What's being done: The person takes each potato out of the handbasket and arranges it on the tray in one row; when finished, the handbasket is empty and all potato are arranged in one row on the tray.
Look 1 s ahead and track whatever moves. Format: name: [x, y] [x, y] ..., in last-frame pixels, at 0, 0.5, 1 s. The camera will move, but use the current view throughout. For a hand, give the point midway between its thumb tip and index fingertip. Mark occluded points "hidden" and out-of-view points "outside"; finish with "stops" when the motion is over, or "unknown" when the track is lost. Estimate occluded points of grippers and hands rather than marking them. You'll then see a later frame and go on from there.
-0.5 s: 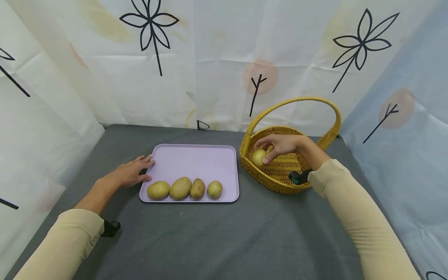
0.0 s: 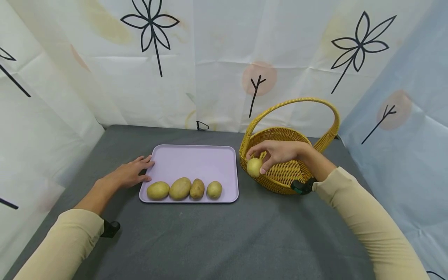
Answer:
small round yellow potato: [255, 167] [239, 185] [229, 191]
right hand: [252, 169] [237, 188] [228, 192]

